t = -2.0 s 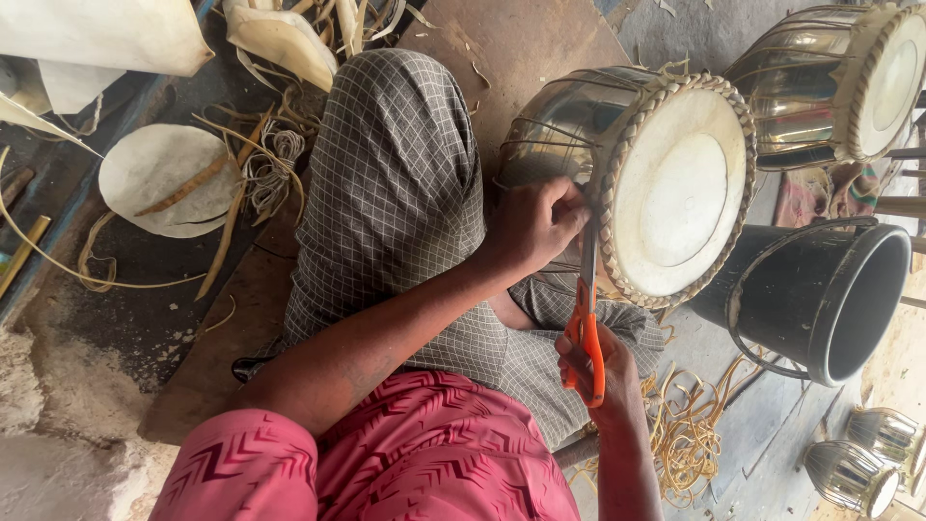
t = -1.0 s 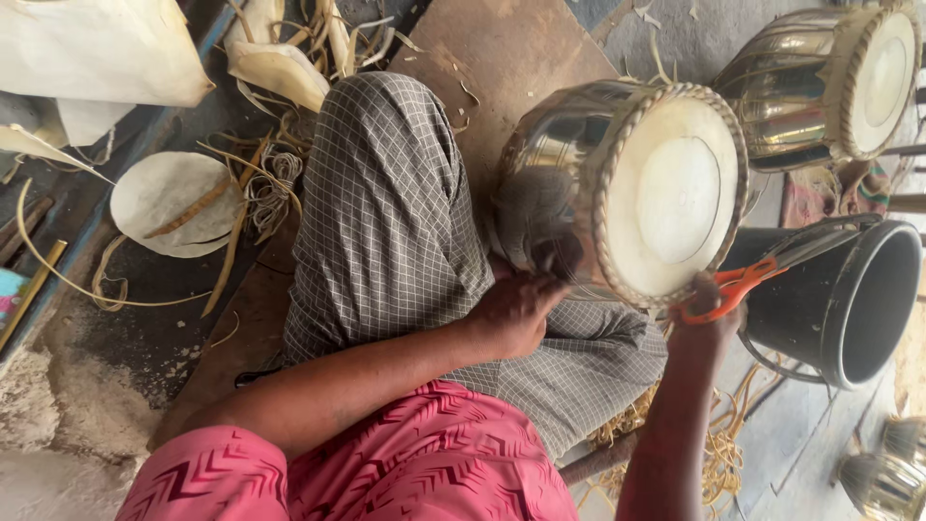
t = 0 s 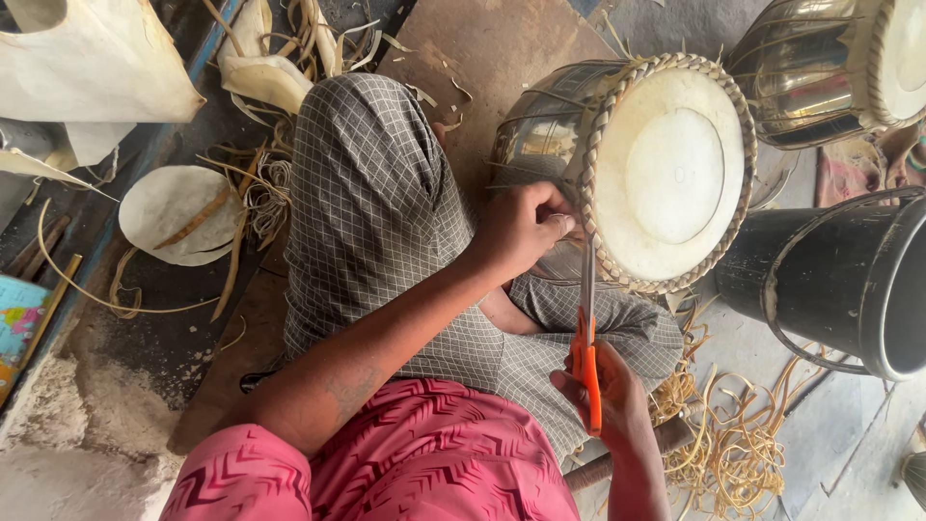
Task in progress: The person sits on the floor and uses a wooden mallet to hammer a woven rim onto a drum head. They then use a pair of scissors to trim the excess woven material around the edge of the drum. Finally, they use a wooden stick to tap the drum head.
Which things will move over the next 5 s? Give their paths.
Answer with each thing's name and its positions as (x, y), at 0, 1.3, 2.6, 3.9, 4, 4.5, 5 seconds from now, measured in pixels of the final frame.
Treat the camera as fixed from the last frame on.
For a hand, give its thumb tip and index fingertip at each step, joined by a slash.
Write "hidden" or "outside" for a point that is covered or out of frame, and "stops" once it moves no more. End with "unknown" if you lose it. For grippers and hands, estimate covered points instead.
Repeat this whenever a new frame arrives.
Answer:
orange-handled scissors: (587, 336) (580, 323) (584, 299) (587, 318) (587, 314) (589, 321) (579, 308)
left hand: (573, 220)/(565, 219) (521, 160)/(526, 138) (559, 211)/(546, 215) (567, 228)/(554, 233) (567, 229)/(555, 236) (515, 174)/(513, 176) (557, 206)/(553, 207)
right hand: (552, 377)/(570, 357) (551, 360)/(565, 351) (553, 330)/(569, 337) (559, 354)/(577, 351) (559, 350)/(578, 347) (561, 365)/(579, 353) (552, 340)/(565, 342)

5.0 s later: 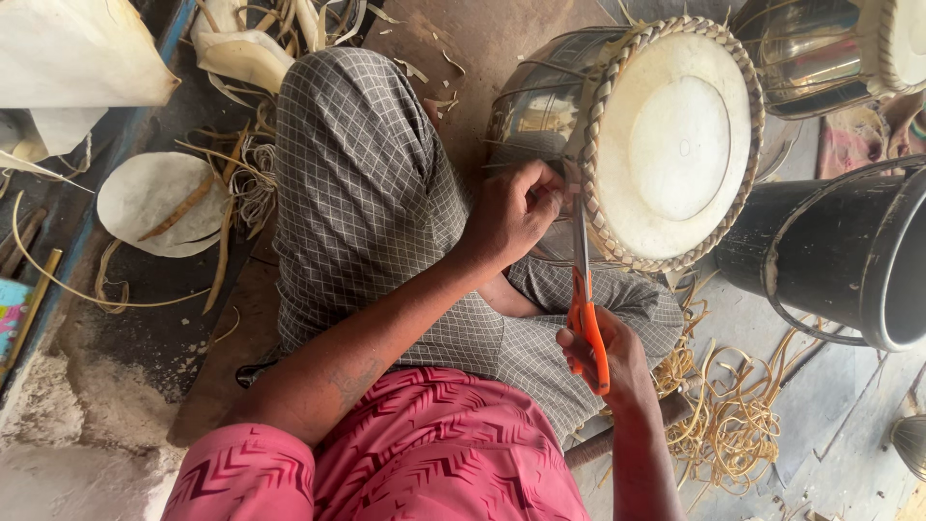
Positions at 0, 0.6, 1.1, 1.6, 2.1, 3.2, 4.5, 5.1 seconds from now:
orange-handled scissors: (583, 297) (593, 311) (769, 250) (795, 191) (597, 339) (578, 315) (596, 319) (583, 319)
left hand: (560, 192)/(556, 193) (548, 168)/(545, 148) (567, 277)/(576, 258) (518, 232)/(508, 195) (582, 258)/(571, 245) (564, 209)/(550, 205) (559, 208)/(548, 193) (560, 201)/(546, 195)
right hand: (555, 330)/(568, 331) (559, 337)/(574, 324) (702, 261)/(714, 247) (731, 209)/(738, 214) (579, 383)/(589, 363) (554, 356)/(568, 345) (564, 369)/(573, 348) (554, 369)/(566, 349)

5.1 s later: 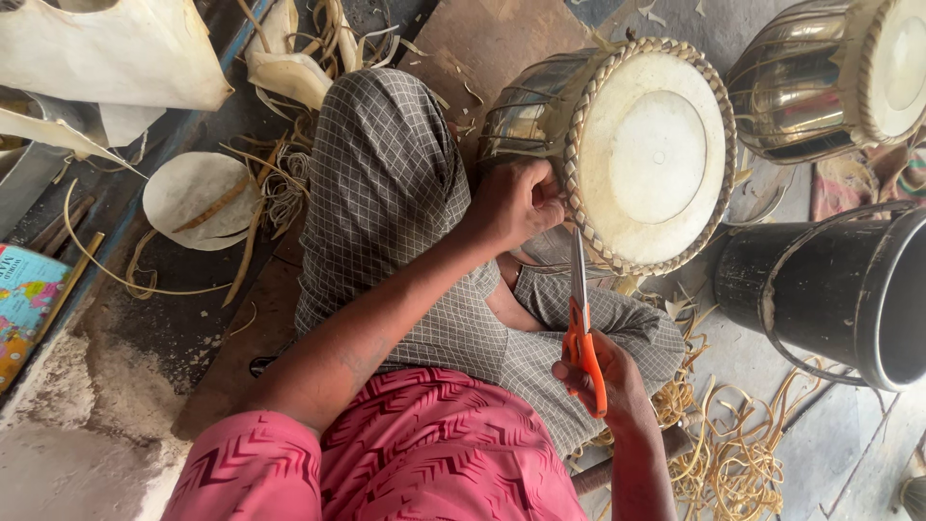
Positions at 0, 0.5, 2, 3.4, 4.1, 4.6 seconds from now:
orange-handled scissors: (582, 321) (573, 306) (656, 289) (597, 339) (574, 292) (577, 295)
left hand: (561, 208)/(548, 202) (551, 204)/(547, 200) (534, 181)/(521, 182) (569, 240)/(555, 248) (556, 200)/(546, 209) (549, 178)/(534, 192)
right hand: (552, 367)/(565, 352) (551, 352)/(562, 342) (616, 313)/(609, 310) (571, 389)/(590, 369) (547, 330)/(560, 323) (549, 338)/(567, 336)

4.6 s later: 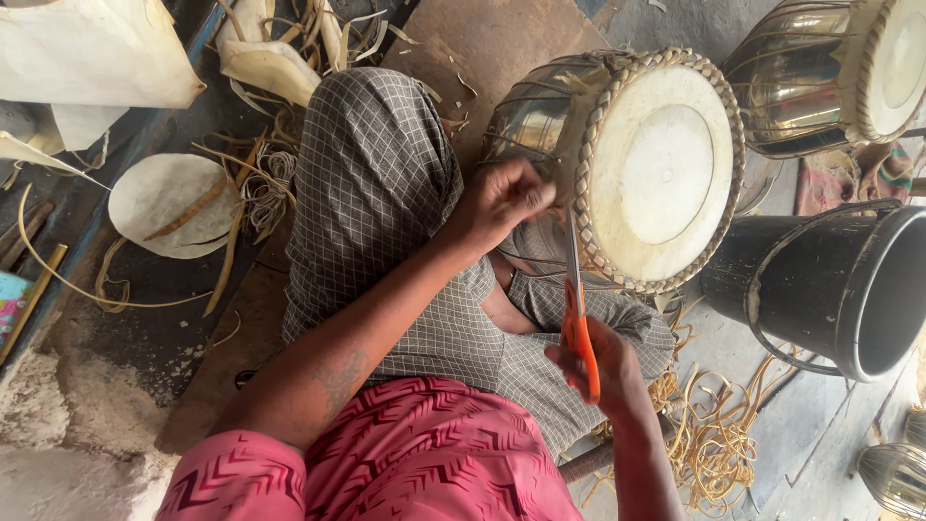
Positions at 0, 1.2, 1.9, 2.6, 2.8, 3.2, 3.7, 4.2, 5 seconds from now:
orange-handled scissors: (576, 307) (576, 304) (747, 266) (613, 324) (577, 321) (573, 313) (574, 297) (575, 283) (575, 280)
left hand: (553, 191)/(536, 204) (549, 207)/(539, 218) (550, 283)/(546, 270) (563, 201)/(550, 211) (561, 205)/(549, 215) (555, 204)/(547, 212) (554, 191)/(545, 203) stops
right hand: (548, 352)/(565, 346) (552, 349)/(579, 350) (688, 281)/(702, 266) (594, 381)/(589, 341) (543, 367)/(559, 352) (542, 349)/(554, 344) (544, 334)/(556, 333) (542, 321)/(566, 328) (543, 314)/(560, 319)

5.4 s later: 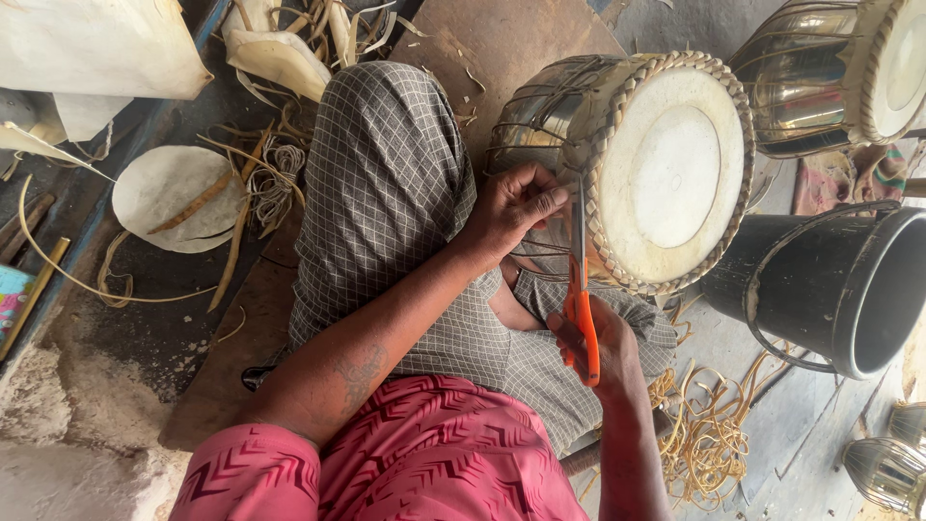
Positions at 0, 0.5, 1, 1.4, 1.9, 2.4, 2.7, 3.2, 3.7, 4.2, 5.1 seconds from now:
orange-handled scissors: (582, 282) (573, 323) (579, 307) (573, 298) (572, 295) (564, 286) (565, 287) (709, 300) (768, 252) (756, 284) (587, 344)
metal drum with cream head and woven rim: (625, 172) (631, 174) (630, 173) (624, 169) (626, 169) (623, 170) (623, 173) (628, 170) (627, 168) (642, 175) (647, 182)
left hand: (561, 194)/(554, 205) (564, 65)/(554, 63) (564, 203)/(553, 209) (566, 205)/(556, 213) (567, 193)/(560, 190) (575, 190)/(571, 185) (567, 188)/(559, 188) (547, 218)/(544, 207) (578, 314)/(568, 308) (595, 191)/(591, 166) (586, 220)/(581, 219)
right hand: (551, 318)/(564, 325) (547, 358)/(554, 353) (551, 340)/(557, 338) (545, 333)/(555, 335) (546, 327)/(544, 335) (531, 318)/(542, 317) (530, 322)/(543, 323) (666, 297)/(717, 282) (730, 245)/(784, 241) (694, 285)/(720, 271) (555, 381)/(565, 360)

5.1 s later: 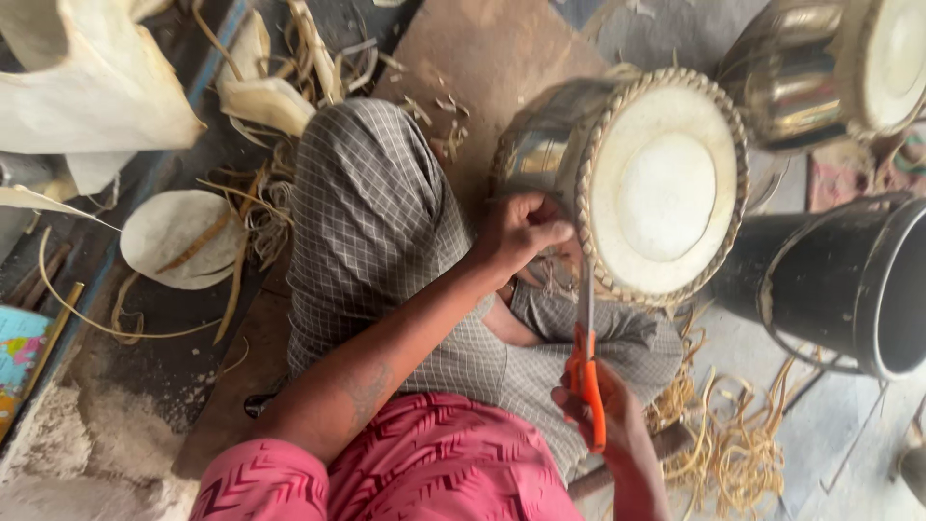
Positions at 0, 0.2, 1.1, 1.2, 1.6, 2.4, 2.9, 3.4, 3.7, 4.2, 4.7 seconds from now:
orange-handled scissors: (586, 352) (580, 334) (590, 344) (587, 335) (586, 318) (597, 327) (727, 278) (743, 251) (715, 297) (629, 443) (626, 419)
metal drum with cream head and woven rim: (625, 187) (629, 185) (626, 176) (621, 175) (617, 175) (613, 186) (608, 186) (606, 182) (609, 200) (668, 246) (709, 246)
left hand: (571, 229)/(566, 228) (570, 229)/(571, 228) (529, 203)/(521, 187) (545, 217)/(542, 208) (568, 236)/(562, 239) (539, 217)/(532, 220) (557, 311)/(548, 286) (556, 331)/(557, 307) (542, 342)/(540, 327) (564, 276)/(567, 265) (600, 248)/(610, 230)
right hand: (556, 391)/(566, 369) (550, 376)/(560, 362) (564, 380)/(580, 373) (562, 372)/(583, 369) (560, 358)/(585, 357) (572, 365)/(585, 357) (672, 288)/(693, 270) (695, 263)/(692, 267) (683, 311)/(683, 306) (611, 438)/(608, 449) (600, 418)/(594, 438)

